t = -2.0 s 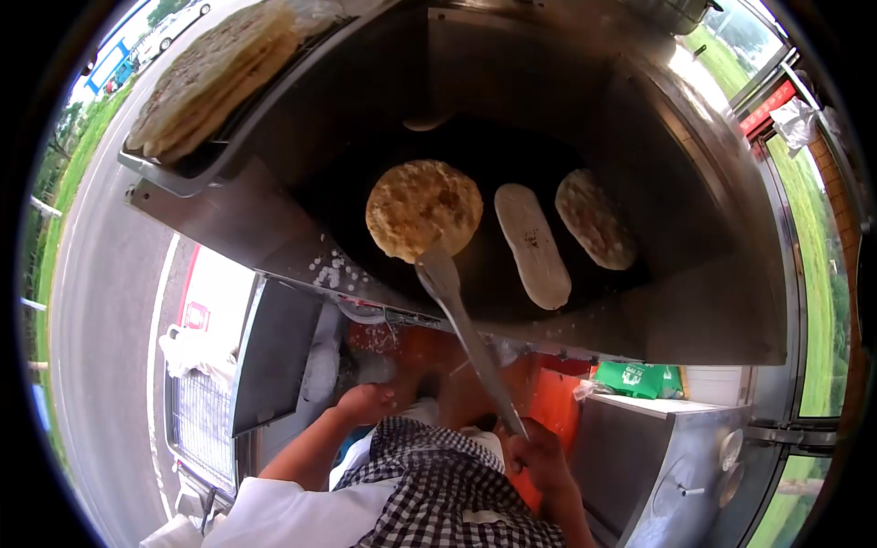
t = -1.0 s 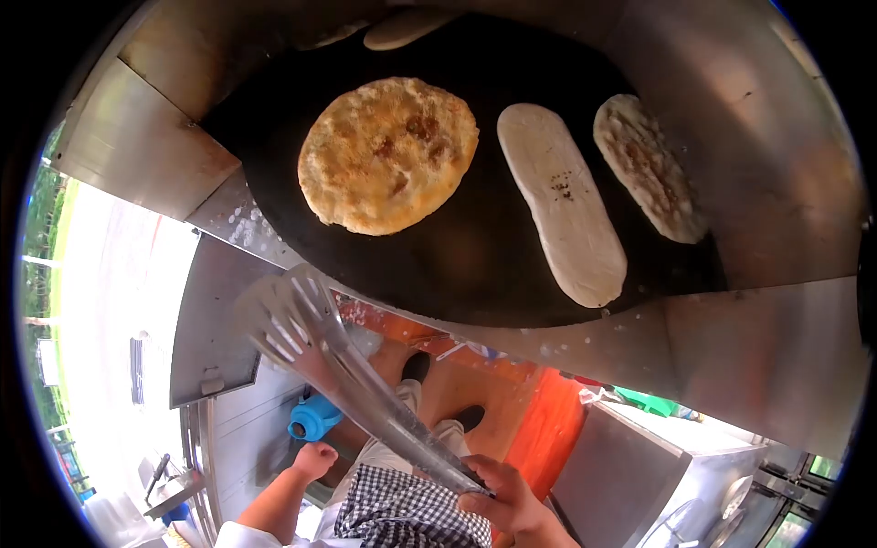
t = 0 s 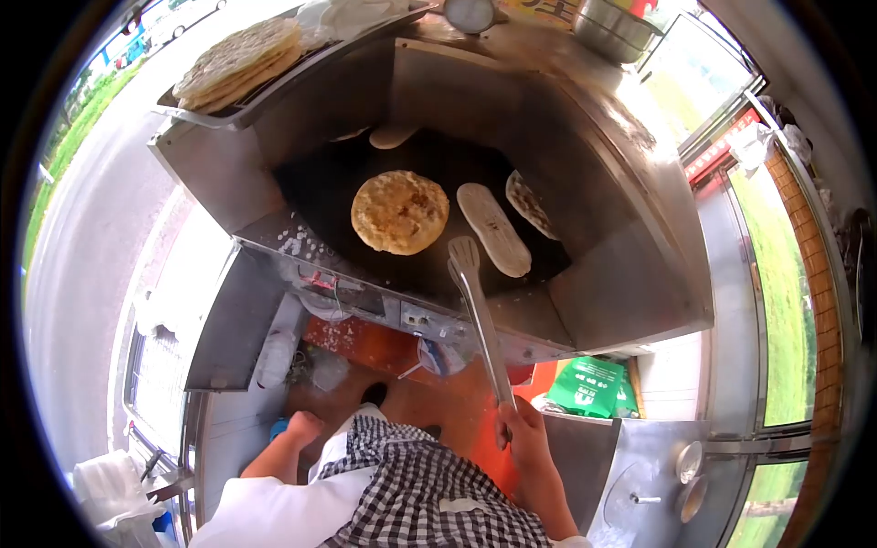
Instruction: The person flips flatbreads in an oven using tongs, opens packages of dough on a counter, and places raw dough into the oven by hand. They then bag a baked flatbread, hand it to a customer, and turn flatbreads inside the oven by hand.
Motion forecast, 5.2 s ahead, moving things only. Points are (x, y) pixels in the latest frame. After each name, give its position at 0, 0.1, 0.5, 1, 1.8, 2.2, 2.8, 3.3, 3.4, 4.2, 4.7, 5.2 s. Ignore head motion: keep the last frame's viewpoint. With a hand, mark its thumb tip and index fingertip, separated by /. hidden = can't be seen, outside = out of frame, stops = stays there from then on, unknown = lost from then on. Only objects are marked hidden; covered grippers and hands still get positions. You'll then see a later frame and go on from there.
metal tongs: (482, 326) (473, 319) (460, 306) (464, 327) (462, 309) (452, 297) (456, 326) (469, 327) (469, 329) (491, 342) (387, 257) (343, 209)
golden-brown round flatbread: (400, 212) (400, 212) (400, 212) (400, 212) (400, 212) (403, 213) (410, 227) (445, 224) (445, 225) (435, 203) stops
pale round flatbread: (348, 134) (348, 134) (348, 134) (348, 134) (348, 134) (348, 134) (348, 134) (348, 134) (348, 134) (348, 134) (348, 134) (324, 168)
left hand: (322, 427)/(321, 428) (312, 413)/(312, 417) (379, 348)/(378, 348) (414, 316)/(415, 324) (399, 336)/(393, 346) (315, 380)/(313, 378) (312, 383)/(310, 376) (301, 382)/(301, 379) (298, 384)/(298, 382) (295, 382)/(295, 379) (293, 373)/(290, 380) (286, 390)/(287, 387)
right hand: (504, 406)/(495, 406) (494, 397)/(484, 398) (469, 381)/(461, 384) (456, 410)/(453, 408) (466, 389)/(458, 389) (467, 366)/(458, 370) (470, 396)/(459, 397) (469, 399)/(460, 400) (467, 401)/(458, 401) (466, 411)/(459, 410) (402, 331)/(396, 340) (361, 246)/(359, 263)

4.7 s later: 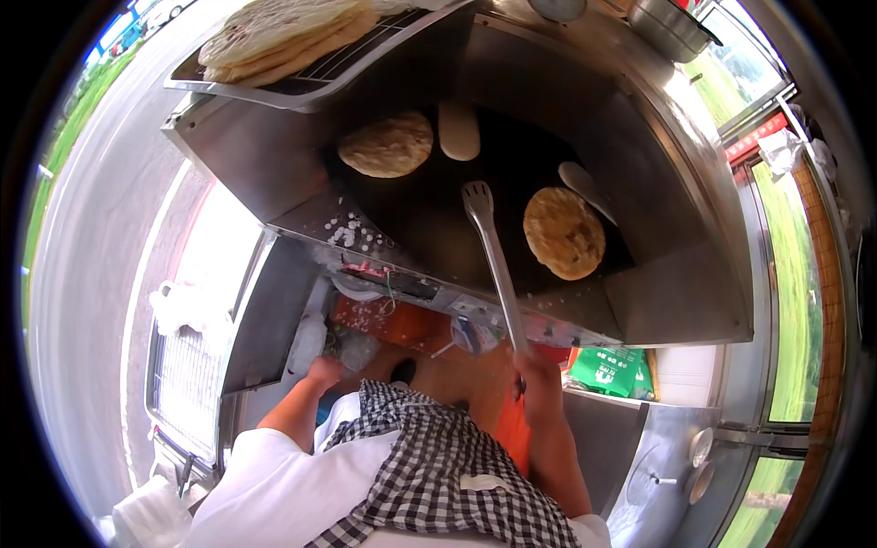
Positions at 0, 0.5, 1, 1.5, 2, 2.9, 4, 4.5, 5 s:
metal tongs: (499, 271) (452, 214) (511, 312) (494, 341) (493, 344) (512, 340) (567, 366) (601, 389) (616, 411)
pale round flatbread: (385, 145) (381, 148) (454, 213) (488, 231) (499, 236) (516, 236) (550, 227) stops
left hand: (340, 366)/(337, 374) (332, 384)/(333, 381) (332, 378)/(332, 376) (349, 359)/(347, 357) (330, 375)/(327, 371) (334, 364)/(333, 359) (359, 346)/(355, 355) (397, 365)/(392, 372) (399, 397)/(395, 397)
right hand: (520, 353)/(510, 360) (474, 260)/(469, 278) (527, 397)/(516, 400) (505, 418)/(495, 417) (502, 423)/(492, 420) (510, 415)/(500, 413) (553, 446)/(544, 438) (589, 474)/(582, 462) (606, 491)/(599, 481)

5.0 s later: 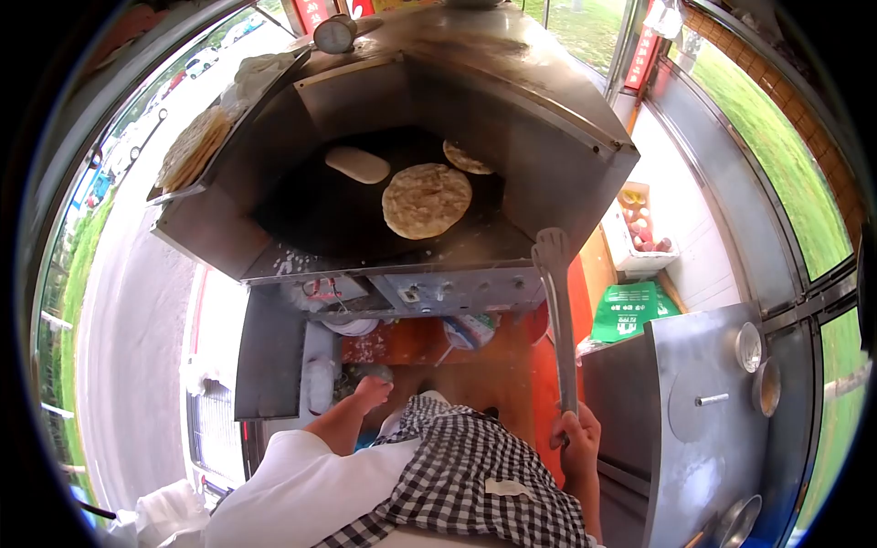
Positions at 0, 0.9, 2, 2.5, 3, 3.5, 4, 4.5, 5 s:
metal tongs: (562, 325) (545, 338) (701, 467) (680, 428) (692, 398) stops
left hand: (386, 395)/(385, 398) (379, 383)/(381, 379) (493, 388)/(489, 391) (469, 390)/(464, 393) (480, 363)/(470, 360) (585, 392)/(579, 392) (633, 499)/(631, 490) (628, 498)/(625, 488) (619, 508)/(617, 499)
right hand: (568, 413)/(559, 405) (518, 430)/(509, 427) (676, 496)/(668, 498) (666, 453)/(672, 465) (665, 449)/(670, 456) outside/(605, 547) outside (639, 520)/(637, 520) (632, 523)/(634, 528)

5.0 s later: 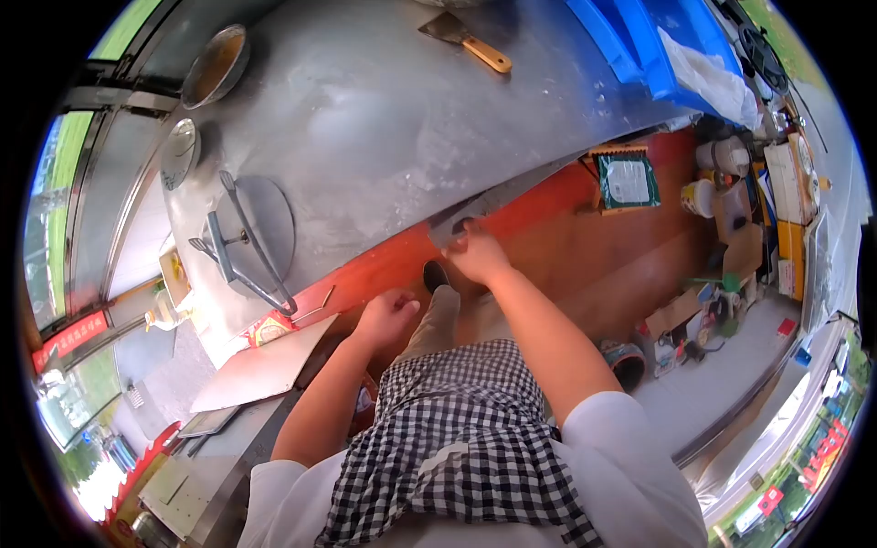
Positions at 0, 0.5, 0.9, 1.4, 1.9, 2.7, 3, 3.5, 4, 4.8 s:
steel refrigerator door: (504, 197) (582, 235) (600, 244) (615, 246) (611, 235) (611, 231) (611, 232) (611, 234) (616, 220) (591, 229)
red and white dough package: hidden (463, 176) (463, 176) (453, 172) (479, 182) (467, 180) (469, 185) (457, 182) (492, 211) (571, 325)
left hand: (416, 307)/(410, 299) (478, 219)/(477, 222) (465, 190)/(458, 193) (443, 174)/(444, 177) (459, 163)/(464, 166) (453, 173)/(444, 173) (457, 181)/(443, 180) (445, 193)/(439, 193) (468, 206)/(465, 203) (511, 364)/(510, 379)
right hand: (445, 251)/(462, 221) (573, 320)/(598, 305) (614, 317)/(631, 302) (620, 326)/(640, 315) (623, 319)/(637, 305) (626, 316)/(638, 302) (626, 317)/(638, 302) (626, 320)/(639, 306) (631, 313)/(642, 312) (571, 338)/(587, 307)

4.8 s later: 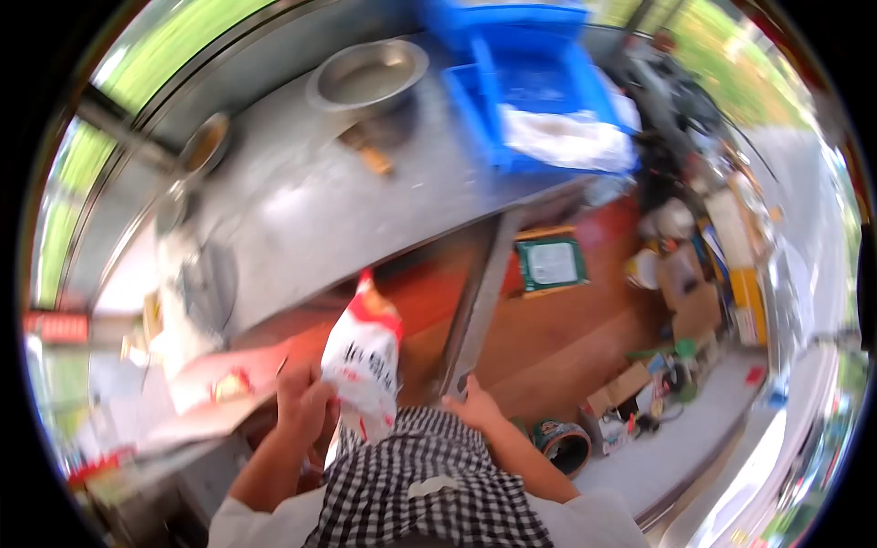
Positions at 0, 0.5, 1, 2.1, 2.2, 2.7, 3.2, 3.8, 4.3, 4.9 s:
steel refrigerator door: (476, 304) (390, 286) (374, 246) hidden hidden hidden hidden hidden hidden hidden
red and white dough package: (363, 356) (224, 319) (268, 183) (280, 195) (280, 195) (280, 197) (275, 194) (275, 204) (271, 199) (272, 196)
wooden-handled metal scraper: (366, 149) (366, 149) (366, 149) (302, 206) (296, 199) (288, 201) (267, 201) (234, 179) (257, 186) (265, 204)
left hand: (329, 386)/(320, 393) (195, 315)/(180, 325) (281, 228)/(274, 242) (278, 221)/(280, 234) (278, 221)/(281, 233) (279, 221)/(281, 232) (278, 221)/(281, 233) (282, 223)/(285, 234) (251, 221)/(252, 200) (250, 213)/(247, 211)
right hand: (446, 400)/(471, 375) (368, 330)/(373, 323) (372, 205)/(383, 188) (313, 208)/(309, 210) (304, 201)/(302, 200) (298, 202)/(295, 205) (275, 203)/(278, 207) (245, 183)/(247, 184) (277, 189)/(277, 183) (295, 203)/(288, 196)

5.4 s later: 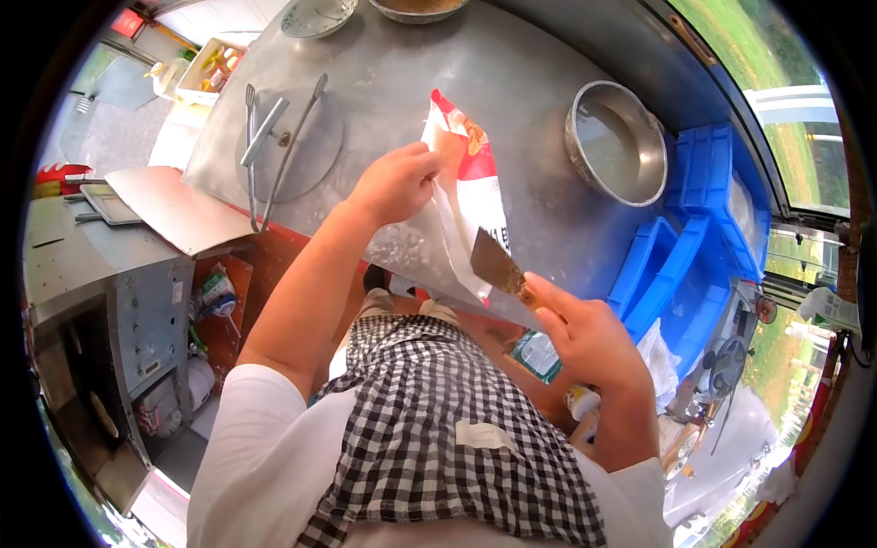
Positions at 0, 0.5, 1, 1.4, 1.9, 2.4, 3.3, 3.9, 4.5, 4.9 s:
wooden-handled metal scraper: (506, 273) (559, 267) (559, 234) stops
raw dough round: (448, 158) (448, 183) (450, 173) (471, 188) (463, 182) (463, 199) (458, 219) (458, 213) stops
left hand: (425, 182)/(430, 178) (430, 247)/(435, 240) (453, 203)/(446, 184) (464, 180)/(460, 177) (455, 167)/(449, 174) (460, 169)/(464, 179) (427, 151)/(460, 161) (450, 129)/(467, 141) (450, 117)/(473, 143) (440, 111)/(477, 147)
right hand: (546, 313)/(537, 276) (550, 286)/(567, 254) (497, 236)/(510, 204) (507, 230)/(510, 206) (444, 215)/(466, 146) (457, 185)/(471, 162) (447, 215)/(467, 187) (450, 199)/(463, 183) (446, 198)/(472, 164) (453, 207)/(515, 142)

